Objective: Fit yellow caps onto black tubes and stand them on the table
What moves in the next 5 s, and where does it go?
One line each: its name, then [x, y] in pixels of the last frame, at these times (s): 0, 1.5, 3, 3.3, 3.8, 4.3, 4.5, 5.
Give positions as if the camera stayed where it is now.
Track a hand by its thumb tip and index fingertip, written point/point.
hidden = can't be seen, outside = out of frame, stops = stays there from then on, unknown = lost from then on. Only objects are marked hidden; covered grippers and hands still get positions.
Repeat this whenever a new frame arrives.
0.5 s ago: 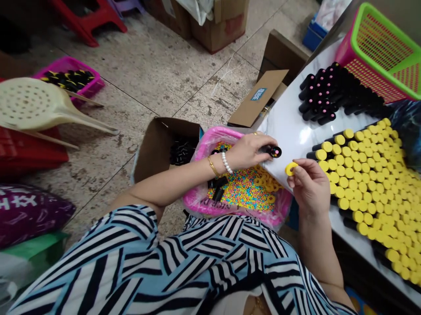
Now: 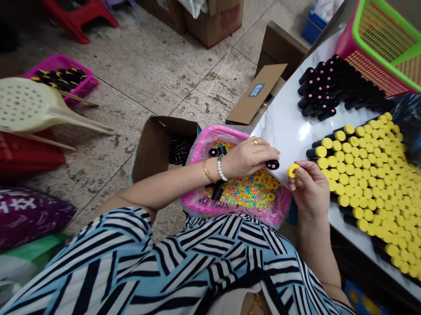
black tube: [271, 164] hidden [276, 158] [277, 155] [315, 134] hidden hidden hidden
yellow cap: [293, 171] [280, 155] [283, 155] [282, 153] [324, 132] [345, 132] [362, 126] hidden
left hand: [270, 163]/[281, 163] [283, 153]/[287, 156] [275, 160]/[284, 154] [274, 156]/[283, 152] [315, 140]/[320, 129] [357, 130]/[346, 119] [371, 126]/[357, 119] [364, 120]/[360, 119]
right hand: [297, 169]/[298, 165] [281, 151]/[283, 153] [276, 157]/[280, 153] [279, 158]/[285, 147] [291, 189]/[292, 177] [313, 201]/[323, 193] [321, 187]/[356, 175] [318, 187]/[351, 171]

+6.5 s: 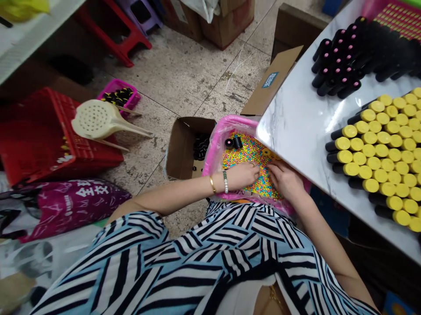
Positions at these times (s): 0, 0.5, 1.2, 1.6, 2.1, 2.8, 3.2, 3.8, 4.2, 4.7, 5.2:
black tube: [245, 169] [256, 178] [257, 180] [262, 179] [285, 135] [278, 134] [281, 136] [282, 135] [283, 134] [286, 134] [285, 139]
yellow cap: hidden hidden [272, 174] [283, 180] [290, 173] [288, 134] [288, 134] [289, 136] [291, 133] [293, 131] [296, 133]
left hand: [256, 177]/[255, 178] [253, 181]/[265, 177] [259, 184]/[266, 180] [260, 184]/[271, 178] [285, 142]/[290, 132] [286, 142]/[291, 134] [284, 142]/[288, 140] [294, 132]/[288, 141] [293, 141]/[294, 129] [293, 137]/[300, 126] [298, 125]/[293, 135]
right hand: [271, 172]/[266, 166] [280, 181]/[277, 173] [272, 179]/[272, 169] [286, 181]/[280, 177] [292, 176]/[289, 163] [293, 130]/[290, 127] [291, 130]/[290, 128] [292, 128]/[289, 130] [298, 130]/[300, 133] [294, 131]/[297, 127] [291, 131]/[296, 127]

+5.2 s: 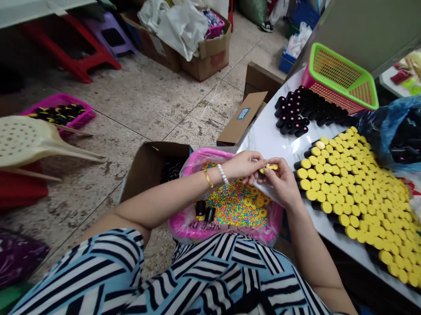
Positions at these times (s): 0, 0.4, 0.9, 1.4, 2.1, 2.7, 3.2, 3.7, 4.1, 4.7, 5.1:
black tube: [259, 173] hidden hidden hidden hidden [260, 169] [258, 174] [259, 172] [258, 174] [288, 166] [288, 166]
yellow cap: [268, 168] [267, 163] [268, 166] [265, 168] [262, 172] [266, 168] [264, 173] [266, 170] [264, 173] [295, 164] [295, 164]
left hand: [269, 161]/[266, 168] [268, 170]/[269, 171] [272, 179]/[269, 179] [271, 168]/[269, 169] [270, 160]/[264, 168] [267, 181]/[276, 167] [264, 178]/[273, 172] [267, 180]/[271, 174] [265, 180]/[269, 174] [259, 169]/[261, 160] [211, 183]/[219, 174]
right hand: [264, 167]/[267, 162] [270, 169]/[273, 163] [281, 168]/[272, 163] [272, 167]/[267, 169] [270, 163]/[269, 168] [273, 181]/[270, 167] [268, 170]/[270, 172] [271, 174]/[270, 173] [270, 175]/[272, 170] [266, 216]/[263, 212] [250, 211]/[249, 201]

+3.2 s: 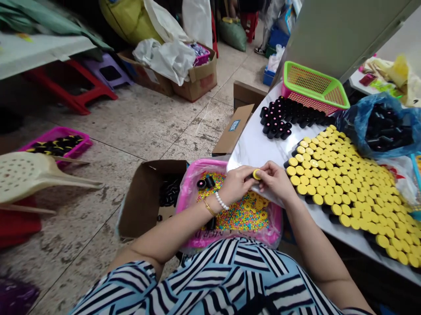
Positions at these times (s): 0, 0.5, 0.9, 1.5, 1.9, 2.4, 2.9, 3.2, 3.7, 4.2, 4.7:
black tube: [251, 176] [253, 174] [251, 176] [278, 166] stops
yellow cap: [257, 174] [258, 172] [257, 175] [283, 163] stops
black tube: [210, 223] [210, 223] [210, 223] [210, 223] [210, 223] [210, 223] [227, 220] [230, 218] [237, 217] [244, 216] [217, 195]
yellow cap: hidden hidden hidden hidden hidden hidden hidden hidden [246, 206] [258, 208] [252, 219]
black tube: [201, 185] [201, 185] [201, 185] [205, 181] [207, 179] [212, 186] [218, 192] [219, 196] stops
left hand: [256, 178]/[263, 171] [259, 180]/[262, 173] [258, 180]/[260, 174] [251, 170]/[252, 162] [209, 190]/[216, 181] [226, 193]/[229, 190] [217, 199]/[221, 186] [227, 219]/[231, 211] [241, 218]/[241, 218] [243, 221]/[251, 211] [209, 195]/[221, 187]
right hand: [258, 170]/[261, 172] [261, 172]/[261, 173] [260, 173]/[262, 170] [263, 213]/[260, 211] [249, 213]/[247, 205] [245, 219]/[243, 206] [225, 225]/[224, 216] [237, 223]/[234, 210] [250, 210]/[251, 210] [261, 212]/[256, 205] [254, 218]/[252, 217]

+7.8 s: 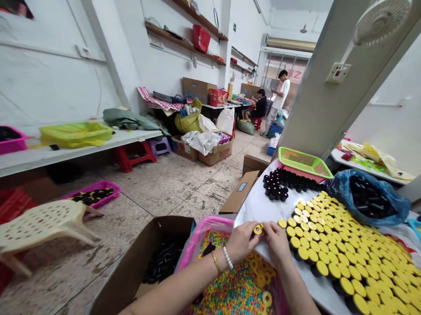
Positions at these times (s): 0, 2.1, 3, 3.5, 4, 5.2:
black tube: [254, 233] hidden [279, 217] stops
yellow cap: [258, 229] [257, 292] [282, 213] stops
black tube: [222, 259] [222, 259] [222, 259] [231, 260] [241, 261] [240, 274]
left hand: [260, 236]/[262, 230] [258, 300]/[261, 290] [259, 221]/[261, 219] unknown
right hand: [264, 223]/[262, 230] [253, 284]/[248, 288] [267, 287]/[260, 280] [248, 265]/[247, 257] [242, 261]/[240, 253] [253, 265]/[252, 258]

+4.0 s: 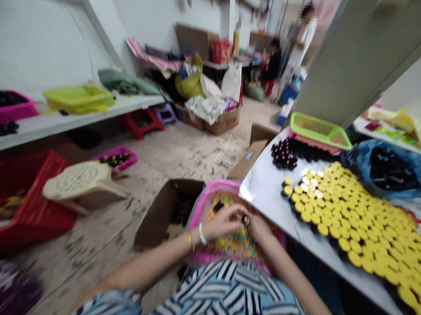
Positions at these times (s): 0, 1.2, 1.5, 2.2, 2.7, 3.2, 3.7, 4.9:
black tube: [244, 219] [243, 227] [240, 228] [241, 230] [258, 198] [259, 196] [258, 195] hidden
yellow cap: hidden [256, 221] [246, 227] [246, 229] [262, 198] [261, 193] [260, 192] hidden
left hand: [242, 228]/[250, 218] [245, 234]/[248, 222] [245, 235]/[248, 222] [245, 233]/[248, 228] [260, 203]/[264, 195] [266, 185]/[264, 193] [267, 199]/[267, 195] [265, 226]/[271, 217]
right hand: [245, 218]/[243, 212] [255, 222]/[254, 217] [249, 229]/[249, 224] [246, 230]/[246, 222] [261, 198]/[262, 192] [262, 187]/[262, 188] [263, 188]/[266, 195] [262, 213]/[255, 211]

